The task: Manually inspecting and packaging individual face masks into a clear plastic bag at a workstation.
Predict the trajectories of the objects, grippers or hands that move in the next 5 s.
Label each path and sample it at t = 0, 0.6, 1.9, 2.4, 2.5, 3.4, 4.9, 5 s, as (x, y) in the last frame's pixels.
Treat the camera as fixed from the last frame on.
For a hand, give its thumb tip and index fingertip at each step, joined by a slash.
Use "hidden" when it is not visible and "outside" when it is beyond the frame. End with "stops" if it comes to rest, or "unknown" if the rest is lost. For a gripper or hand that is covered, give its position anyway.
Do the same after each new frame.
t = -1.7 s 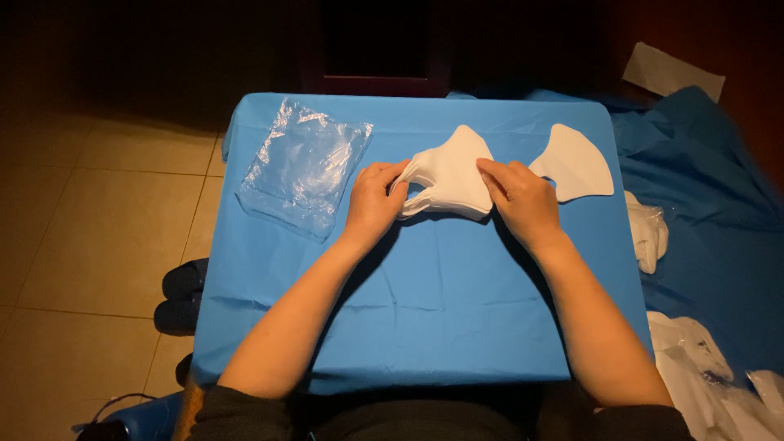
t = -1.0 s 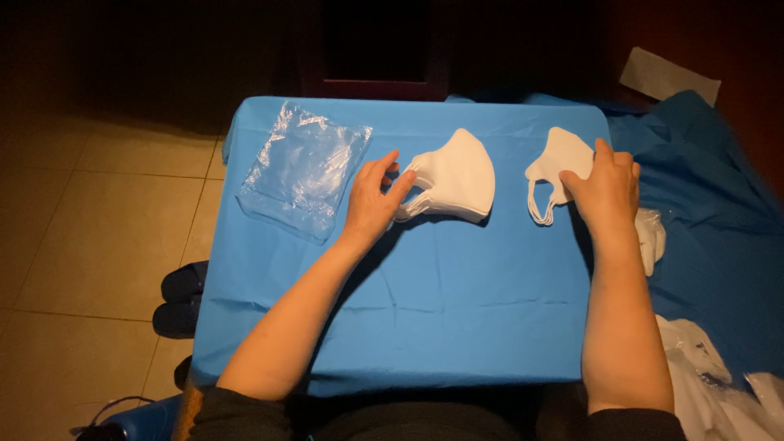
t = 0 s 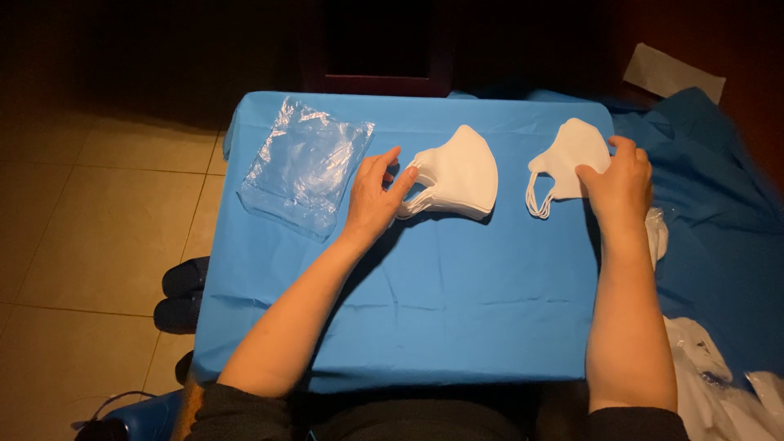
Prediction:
white folded face mask: (572, 157) (534, 159) (455, 170) stops
white folded face mask: hidden (576, 165) (576, 165) (576, 165) (576, 165) (562, 157) (586, 138) (572, 138)
left hand: (410, 171)/(399, 149) (417, 179)/(406, 130) (404, 179)/(408, 161) (413, 185)/(408, 161) (410, 186)/(408, 162) (418, 181)/(404, 160) (413, 176)/(399, 151) (413, 173)/(396, 140)
right hand: (582, 172)/(614, 140) (577, 163)/(571, 152) (495, 171)/(491, 152) (494, 169)/(488, 153) (494, 171)/(489, 154) (574, 164)/(594, 135) (626, 139)/(627, 131) (610, 143)/(612, 136)

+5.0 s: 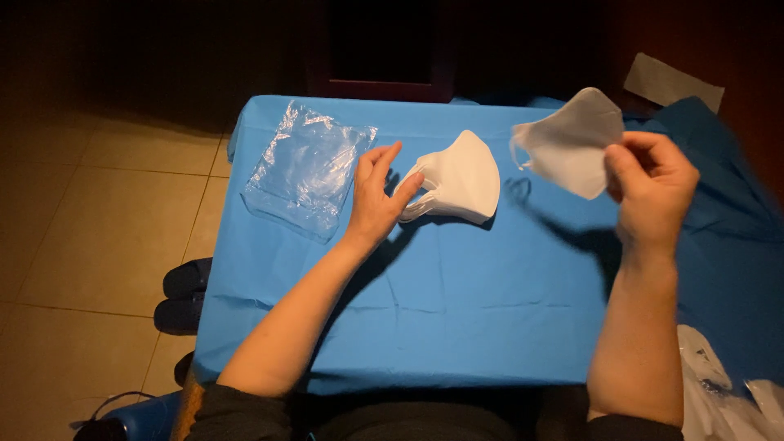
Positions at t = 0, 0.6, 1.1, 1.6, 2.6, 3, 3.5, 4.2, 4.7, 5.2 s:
stack of white face masks: (459, 183) (455, 196) (459, 189) (459, 184) (453, 184) (457, 186) (456, 188) (443, 193) (445, 196) (448, 198)
white folded face mask: (573, 143) (477, 165) (466, 173) (464, 173) hidden hidden hidden hidden hidden hidden
left hand: (416, 176)/(399, 144) (413, 180)/(409, 144) (411, 183)/(413, 159) (409, 182)/(412, 159) (443, 171)/(412, 158) (464, 184)/(435, 172) (439, 208)/(447, 167) (426, 214)/(423, 184) (430, 217)/(428, 185) (429, 221)/(434, 191)
right hand: (610, 148)/(612, 142) (517, 169)/(522, 141) (503, 175)/(501, 155) (502, 174)/(497, 157) (475, 187)/(493, 155) (475, 189)/(495, 156) (461, 211)/(472, 165) (453, 224)/(461, 165) (453, 227)/(471, 164) (454, 226)/(469, 164)

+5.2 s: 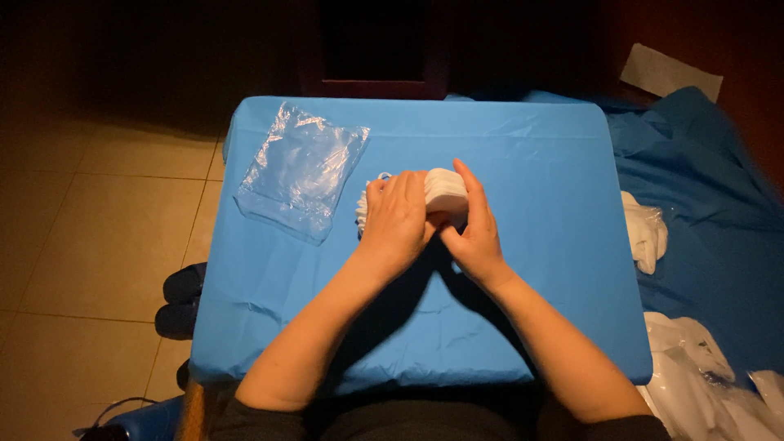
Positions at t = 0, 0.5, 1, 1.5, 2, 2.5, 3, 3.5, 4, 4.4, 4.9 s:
stack of white face masks: (441, 196) (443, 198) (442, 199) (440, 199) (441, 197) (441, 196) (446, 187) (439, 200) (432, 203) (431, 203) (422, 219)
clear plastic bag: (303, 170) (303, 170) (303, 170) (303, 170) (303, 170) (303, 170) (303, 170) (303, 170) (310, 167) (355, 153) (401, 150)
left hand: (423, 219)/(426, 190) (437, 216)/(432, 186) (445, 215)/(431, 189) (450, 216)/(429, 189) (442, 212)/(429, 188) (441, 211)/(426, 187) (404, 229)/(403, 186) (404, 230)/(386, 202) (275, 195)/(291, 147) (327, 172)/(325, 154) (388, 182)/(380, 164)
right hand: (448, 224)/(461, 161) (446, 225)/(462, 164) (446, 228)/(469, 163) (443, 225)/(451, 168) (448, 226)/(465, 163) (444, 221)/(452, 167) (467, 203)/(476, 168) (458, 208)/(468, 156) (457, 211)/(455, 180) (454, 212)/(453, 180) (440, 224)/(432, 196)

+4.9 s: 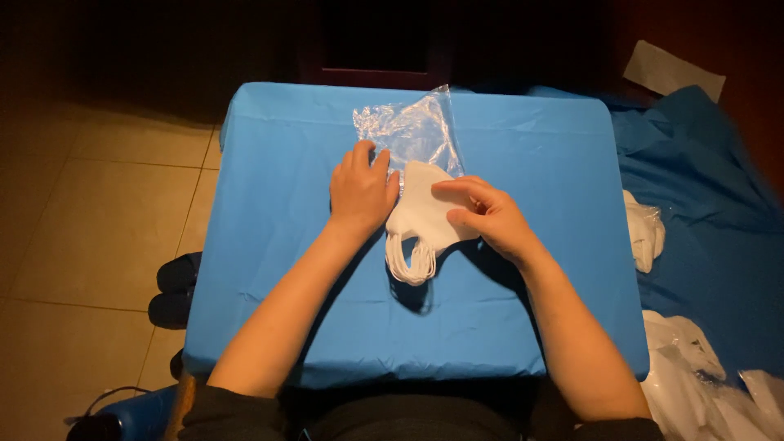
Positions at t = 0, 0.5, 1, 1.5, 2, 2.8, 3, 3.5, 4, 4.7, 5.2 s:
stack of white face masks: (428, 211) (421, 216) (420, 214) (421, 211) (419, 205) (410, 197) (407, 197) (415, 184) (422, 167) (417, 128) (415, 125)
clear plastic bag: (408, 141) (414, 142) (417, 137) (424, 137) (423, 136) (414, 136) (412, 137) (422, 134) (421, 136) (412, 141) (409, 141)
left hand: (392, 173)/(385, 154) (404, 159)/(391, 150) (401, 157)/(372, 129) (414, 175)/(358, 139) (413, 194)/(405, 190) (399, 176)/(395, 187) (398, 174)/(394, 187) (393, 181)/(400, 185) (404, 190)/(410, 183) (403, 210)/(415, 197) (402, 214)/(415, 197)
right hand: (446, 216)/(438, 188) (445, 222)/(429, 199) (444, 218)/(428, 194) (442, 212)/(439, 184) (436, 217)/(435, 181) (440, 195)/(420, 170) (439, 189)/(405, 169) (448, 182)/(419, 159) (449, 170)/(417, 144) (423, 148)/(393, 113) (423, 155)/(392, 116)

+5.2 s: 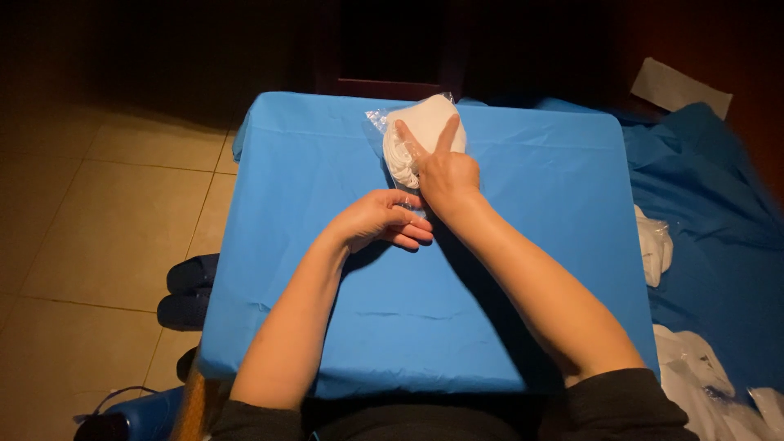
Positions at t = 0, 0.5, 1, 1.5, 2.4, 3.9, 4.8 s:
stack of white face masks: (425, 134) (428, 141) (431, 142) (436, 142) (440, 141) (436, 143) (436, 149)
clear plastic bag: (420, 149) (425, 160) (427, 159) (431, 156) (433, 154) (428, 159) (431, 161)
left hand: (411, 221)/(423, 204) (417, 187)/(384, 150) (414, 201)/(404, 144) (428, 184)/(405, 132) (421, 183)/(421, 152) (402, 184)/(407, 148) (413, 198)/(399, 140)
right hand: (432, 163)/(402, 124) (456, 205)/(445, 165) (452, 208)/(447, 169) (450, 209)/(451, 173) (450, 209)/(451, 174) (436, 208)/(443, 175) (395, 249)/(394, 219)

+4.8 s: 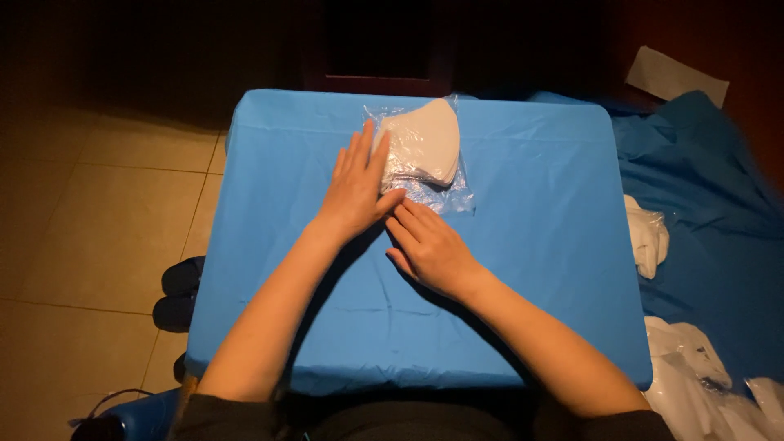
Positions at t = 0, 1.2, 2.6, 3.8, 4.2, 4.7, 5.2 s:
stack of white face masks: (424, 143) (424, 146) (419, 148) (764, 167) hidden hidden hidden
clear plastic bag: (419, 156) (418, 159) (415, 151) (760, 171) hidden hidden hidden
left hand: (403, 194)/(386, 135) (394, 181)/(409, 163) (388, 181)/(362, 143) (401, 173)/(401, 155) (394, 187)/(401, 167) (407, 185)/(412, 171) (415, 183)/(421, 168)
right hand: (383, 246)/(382, 216) (457, 225)/(443, 209) (449, 175)/(457, 174) (757, 205)/outside (618, 222)/(627, 193) (666, 334)/(681, 320) (683, 351)/(716, 343)

